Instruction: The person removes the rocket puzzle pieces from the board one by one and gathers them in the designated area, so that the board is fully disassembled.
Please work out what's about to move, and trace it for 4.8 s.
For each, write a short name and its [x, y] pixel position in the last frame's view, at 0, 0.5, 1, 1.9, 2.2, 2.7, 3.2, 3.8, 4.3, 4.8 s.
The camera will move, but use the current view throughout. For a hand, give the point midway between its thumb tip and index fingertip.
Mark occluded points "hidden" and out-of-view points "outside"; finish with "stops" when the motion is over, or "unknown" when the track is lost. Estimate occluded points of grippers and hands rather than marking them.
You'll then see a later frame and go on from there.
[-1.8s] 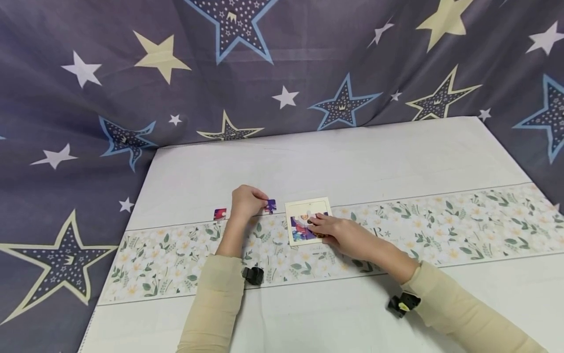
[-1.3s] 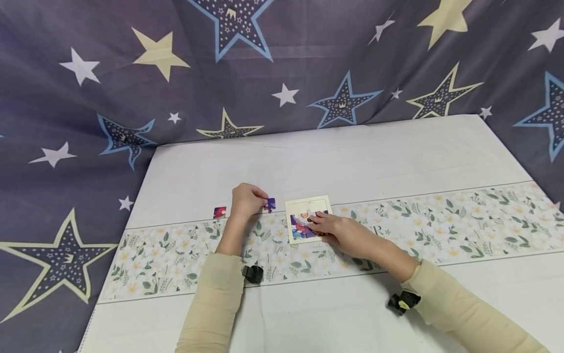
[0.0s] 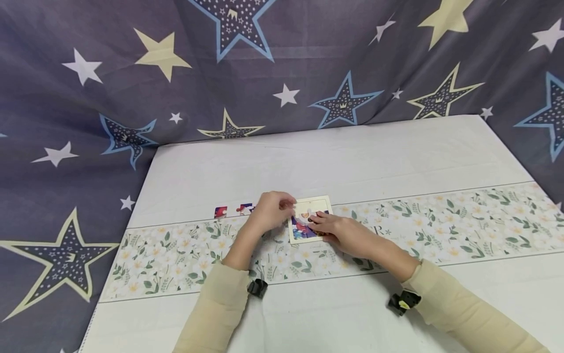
white and purple puzzle piece: [298, 221] [298, 221] [299, 219] [300, 219] [298, 218] [295, 207] [287, 210] [262, 216] [239, 222] [225, 231]
left hand: [288, 206] [294, 219] [293, 221] [294, 220] [293, 218] [287, 209] [278, 209] [255, 212] [229, 219] [213, 227]

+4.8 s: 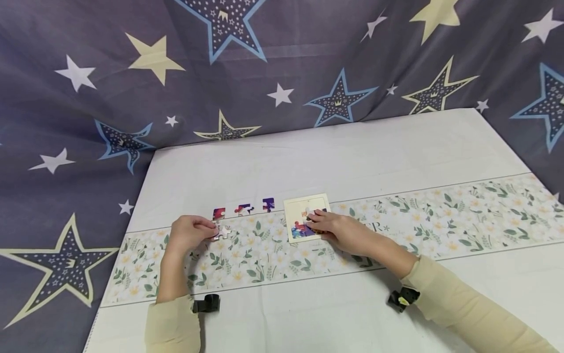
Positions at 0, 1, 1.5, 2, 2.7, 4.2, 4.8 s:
left hand: [211, 229] [207, 229] [208, 229] [208, 229] [224, 215] [304, 211] [300, 209]

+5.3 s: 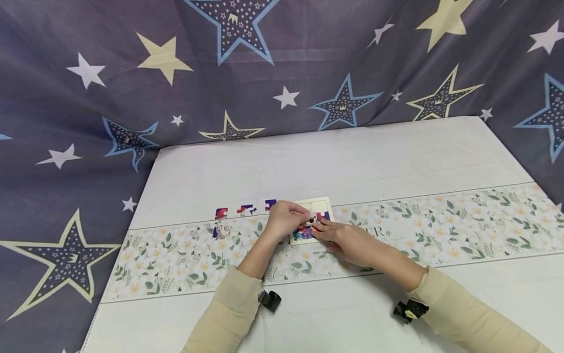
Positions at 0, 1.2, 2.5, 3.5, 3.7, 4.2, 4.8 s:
white puzzle piece with dark porthole: [310, 219] [282, 214] [244, 231] stops
left hand: [304, 214] [273, 206] [237, 225] [237, 220] [244, 216] [282, 216] [311, 218]

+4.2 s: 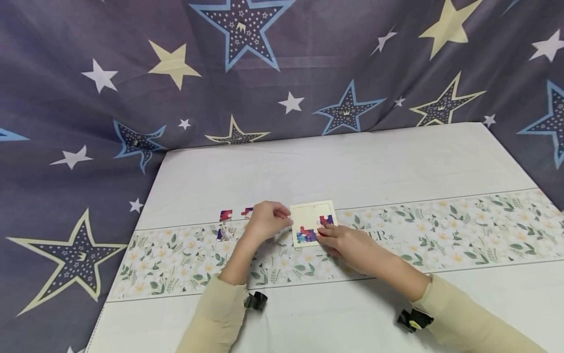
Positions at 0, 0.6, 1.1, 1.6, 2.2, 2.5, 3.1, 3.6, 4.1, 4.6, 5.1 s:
red and dark purple puzzle piece: [326, 220] [326, 220] [327, 219] [327, 219] [329, 219] [329, 219] [325, 219] [313, 218] [305, 220] [293, 227] [278, 226]
left hand: [286, 218] [315, 221] [315, 219] [316, 218] [319, 217] [319, 217] [315, 217] [302, 215] [294, 219] [283, 225] [267, 222]

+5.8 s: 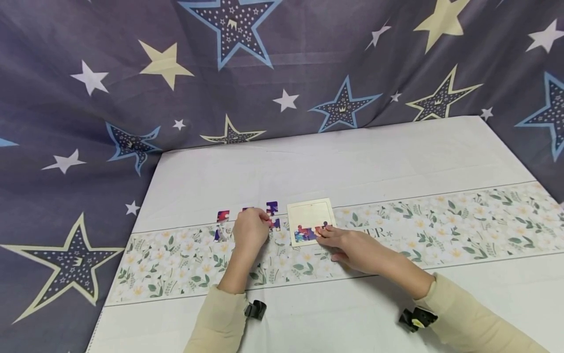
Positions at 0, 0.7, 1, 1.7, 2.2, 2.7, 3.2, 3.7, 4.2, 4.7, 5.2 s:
blue and red puzzle piece: [300, 235] [300, 235] [300, 235] [301, 236] [301, 235] [297, 231] [284, 233] [261, 238] [228, 254] [217, 254] [218, 254]
left hand: [263, 221] [270, 218] [286, 223] [295, 227] [297, 226] [292, 223] [278, 223] [255, 230] [223, 245] [212, 246] [211, 247]

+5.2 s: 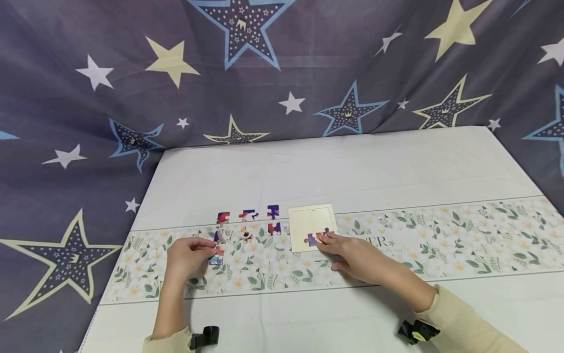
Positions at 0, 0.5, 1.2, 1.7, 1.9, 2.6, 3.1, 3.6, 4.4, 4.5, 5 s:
purple and orange puzzle piece: [313, 239] [313, 239] [313, 239] [313, 239] [313, 239] [314, 240] [314, 240] [297, 236] [256, 256] [251, 256] [249, 255]
left hand: [210, 249] [208, 246] [256, 232] [294, 241] [298, 242] [303, 237] [304, 236] [285, 234] [244, 250] [239, 251] [236, 250]

